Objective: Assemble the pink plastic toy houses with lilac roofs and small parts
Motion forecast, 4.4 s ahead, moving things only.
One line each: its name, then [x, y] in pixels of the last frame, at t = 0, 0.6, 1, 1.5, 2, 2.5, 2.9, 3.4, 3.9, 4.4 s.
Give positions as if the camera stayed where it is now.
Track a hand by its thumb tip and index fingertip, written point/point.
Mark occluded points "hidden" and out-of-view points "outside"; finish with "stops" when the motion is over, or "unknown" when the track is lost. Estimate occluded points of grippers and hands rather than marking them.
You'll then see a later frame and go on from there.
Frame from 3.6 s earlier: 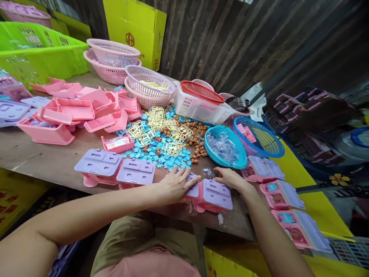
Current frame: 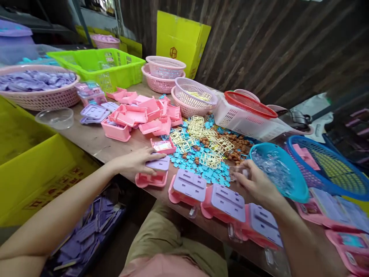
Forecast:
pink toy house with lilac roof: [155, 169] [150, 173] [148, 173] [148, 172] [147, 172] [147, 173] [148, 171] stops
small clear plastic piece: [244, 172] [166, 163] [166, 166] [167, 165] [166, 169] [164, 175] [162, 179] [159, 185] stops
handful of small brown plastic figures: hidden hidden hidden hidden hidden hidden hidden hidden [243, 172] [267, 188]
left hand: [157, 173]/[167, 156] [155, 167]/[161, 158] [154, 166]/[161, 159] [154, 166]/[163, 159] [153, 166]/[162, 160] [154, 167]/[162, 160] [151, 170]/[159, 155] [185, 160]/[187, 162] [199, 156]/[199, 157] [236, 175]/[235, 171]
right hand: [232, 173]/[234, 172] [168, 167]/[165, 159] [167, 165]/[166, 162] [168, 165]/[166, 164] [167, 167]/[165, 163] [168, 170]/[165, 166] [163, 177]/[164, 165] [237, 181]/[231, 173] [244, 178]/[237, 177] [263, 192]/[259, 190]

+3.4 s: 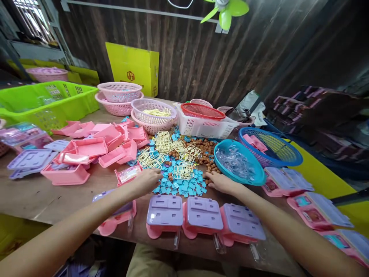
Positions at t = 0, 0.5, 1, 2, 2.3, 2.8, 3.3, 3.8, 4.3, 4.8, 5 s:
handful of small brown plastic figures: hidden [214, 174] [234, 184] [248, 199] [264, 237] [262, 244] [259, 249] [258, 254] [190, 266] [206, 235] [206, 236]
left hand: [157, 182]/[160, 183] [171, 172]/[172, 173] [210, 179]/[208, 174] [247, 191]/[243, 188] [253, 233]/[257, 221] [238, 229]/[238, 220] [237, 228]/[238, 219] [255, 241]/[246, 237] [204, 261]/[200, 250] [200, 243]/[206, 235] [199, 243]/[205, 238]
right hand: [211, 185]/[205, 179] [216, 179]/[210, 180] [231, 189]/[228, 187] [252, 190]/[243, 193] [276, 232]/[262, 235] [248, 243]/[239, 233] [243, 236]/[237, 226] [252, 247]/[251, 239] [214, 261]/[204, 242] [208, 236]/[206, 226] [208, 235]/[205, 226]

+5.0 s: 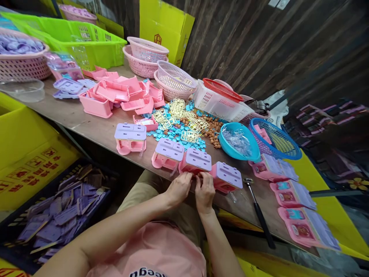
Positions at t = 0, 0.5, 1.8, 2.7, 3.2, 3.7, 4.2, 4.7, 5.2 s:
handful of small brown plastic figures: [195, 178] [194, 176] [187, 186] [134, 148] hidden hidden hidden hidden hidden
left hand: [189, 181]/[194, 179] [189, 181]/[193, 181] [184, 186]/[185, 187] [137, 148]/[135, 148] [138, 145]/[138, 144] [136, 143]/[138, 146] [140, 143]/[141, 141] [169, 154]/[182, 141] [168, 150]/[181, 138]
right hand: [198, 176]/[197, 172] [197, 174]/[194, 170] [189, 179]/[185, 178] [173, 170]/[166, 165] [174, 169]/[169, 164] [174, 167]/[170, 164] [175, 167]/[170, 164] [176, 162]/[172, 156] [173, 162]/[171, 153]

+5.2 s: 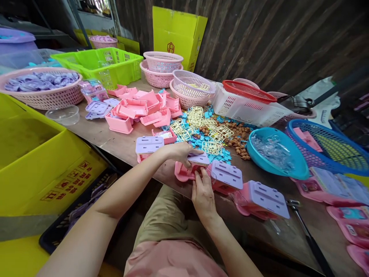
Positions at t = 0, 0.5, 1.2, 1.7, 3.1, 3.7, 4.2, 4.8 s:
pink toy house with lilac roof: [193, 165] [193, 165] [196, 170] [196, 170] [196, 170] [196, 170] [196, 170] [194, 172]
pink toy house with lilac roof: [263, 200] [263, 200] [263, 200] [263, 203] [274, 200] stops
left hand: [189, 168]/[203, 153] [189, 169]/[204, 153] [203, 180]/[215, 160] [254, 207]/[271, 191] [277, 212]/[280, 189] [216, 184]/[240, 173] [221, 188]/[241, 173] [185, 174]/[203, 159]
right hand: [195, 181]/[192, 170] [195, 186]/[192, 174] [311, 237]/[308, 225] [257, 213]/[266, 209] [266, 207]/[277, 207] [224, 194]/[229, 190] [219, 185]/[224, 190] [202, 194]/[198, 192]

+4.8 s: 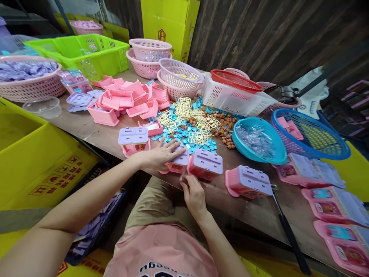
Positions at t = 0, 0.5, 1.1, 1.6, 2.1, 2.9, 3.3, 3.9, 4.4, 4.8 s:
pink toy house with lilac roof: [134, 140] [134, 140] [134, 140] [136, 141] [132, 144] [134, 145] [142, 140] [142, 135] [143, 138] [143, 138]
pink toy house with lilac roof: [176, 160] [177, 163] [177, 161] [171, 157] [171, 157] [171, 157] [171, 157] [172, 153] stops
pink toy house with lilac roof: [250, 182] [250, 182] [250, 182] [250, 182] [250, 182] [250, 182] [243, 180] [230, 175] [236, 178] [236, 178]
left hand: [168, 163]/[186, 148] [169, 169]/[183, 151] [176, 169]/[184, 150] [131, 147]/[139, 128] [126, 152]/[135, 131] [127, 146]/[138, 133] [155, 159]/[161, 138] [169, 158]/[176, 136] [218, 180]/[226, 162] [224, 176]/[235, 165]
right hand: [184, 180]/[181, 179] [172, 171]/[185, 164] [172, 167]/[186, 159] [146, 169]/[146, 153] [130, 154]/[141, 137] [150, 174]/[154, 150] [238, 176]/[243, 162] [230, 154]/[227, 151] [213, 154]/[216, 154] [230, 148]/[229, 150]

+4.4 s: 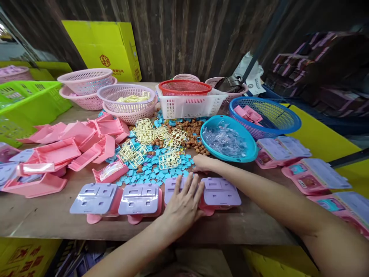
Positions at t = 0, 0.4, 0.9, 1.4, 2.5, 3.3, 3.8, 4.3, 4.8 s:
pink toy house with lilac roof: [178, 192] [177, 194] [176, 194] [176, 194] [176, 194] [181, 197] [191, 204] [193, 202] [193, 200]
pink toy house with lilac roof: [220, 195] [220, 195] [234, 188] [238, 189] [236, 191] [237, 223] stops
small blue plastic piece: hidden [203, 161] [251, 201] [236, 194] [237, 199] [248, 222] stops
small blue plastic piece: hidden hidden hidden hidden hidden hidden [208, 174] [192, 211] [190, 210]
left hand: [204, 209]/[203, 183] [208, 202]/[214, 183] [230, 188]/[225, 172] [226, 180]/[223, 173] [234, 187]/[227, 177] [175, 195]/[184, 180] [196, 205]/[189, 182] [192, 190]/[191, 178] [193, 193]/[195, 182]
right hand: [192, 172]/[195, 170] [204, 162]/[204, 164] [250, 201]/[246, 203] [237, 194]/[232, 200] [238, 200]/[232, 202] [192, 178]/[190, 180] [208, 175]/[208, 178] [195, 209]/[194, 215] [194, 210]/[191, 214]

